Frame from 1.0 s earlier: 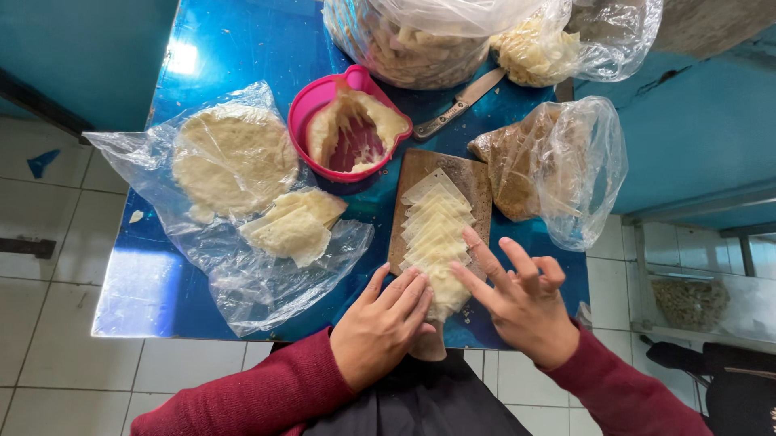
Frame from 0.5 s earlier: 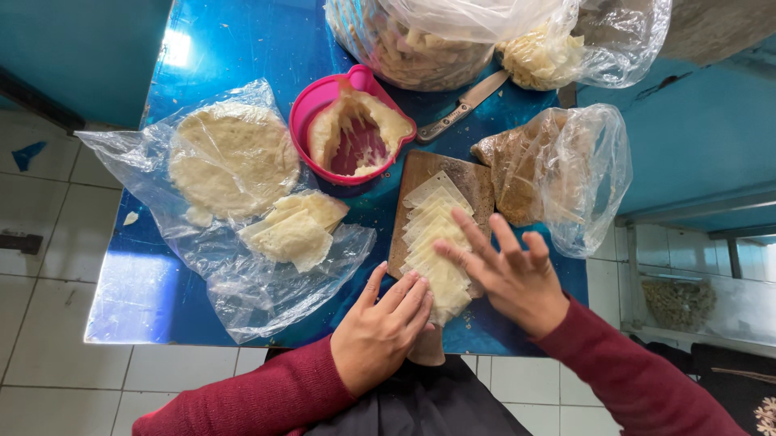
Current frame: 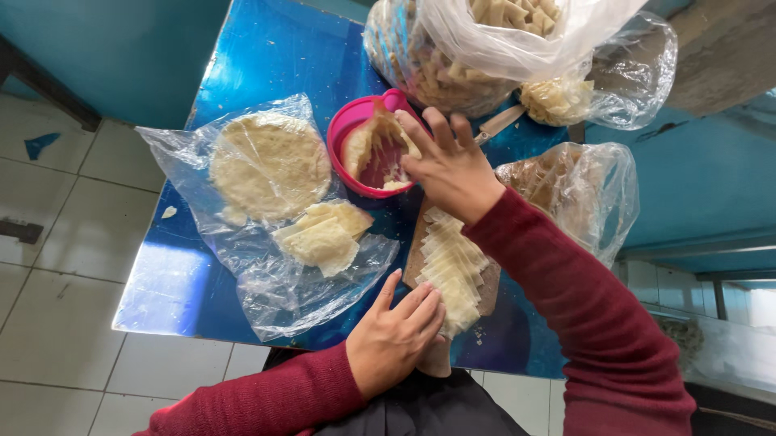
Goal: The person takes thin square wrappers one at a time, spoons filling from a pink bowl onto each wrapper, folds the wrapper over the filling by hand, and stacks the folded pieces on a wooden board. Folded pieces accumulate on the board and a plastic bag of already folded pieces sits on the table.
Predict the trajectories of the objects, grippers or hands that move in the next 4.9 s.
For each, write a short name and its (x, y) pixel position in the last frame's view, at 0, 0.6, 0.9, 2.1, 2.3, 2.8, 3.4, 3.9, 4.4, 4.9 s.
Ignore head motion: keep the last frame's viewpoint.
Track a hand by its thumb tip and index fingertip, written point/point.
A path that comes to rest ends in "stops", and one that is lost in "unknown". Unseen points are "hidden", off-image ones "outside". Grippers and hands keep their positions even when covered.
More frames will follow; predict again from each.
left hand: (436, 339)/(438, 302) (431, 327)/(443, 294) (424, 296)/(426, 251) (443, 292)/(439, 243) (442, 281)/(442, 231) (433, 263)/(436, 216) (435, 253)/(436, 205) (437, 249)/(435, 204) (433, 253)/(436, 207) (429, 252)/(433, 208)
right hand: (420, 168)/(412, 162) (425, 177)/(417, 166) (494, 265)/(458, 260) (509, 231)/(467, 201) (502, 255)/(451, 228) (503, 229)/(453, 213) (427, 173)/(410, 163) (420, 170)/(418, 163) (501, 221)/(455, 195) (500, 198)/(458, 175)

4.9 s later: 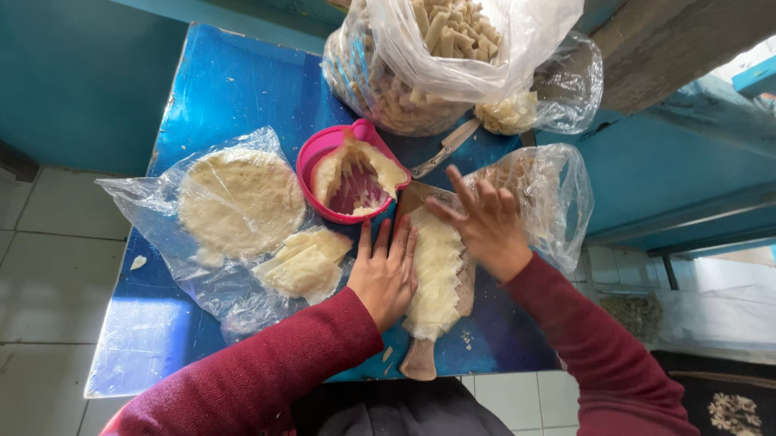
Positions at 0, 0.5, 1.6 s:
right hand: (470, 211)/(429, 194) (479, 242)/(449, 221) (518, 295)/(472, 274)

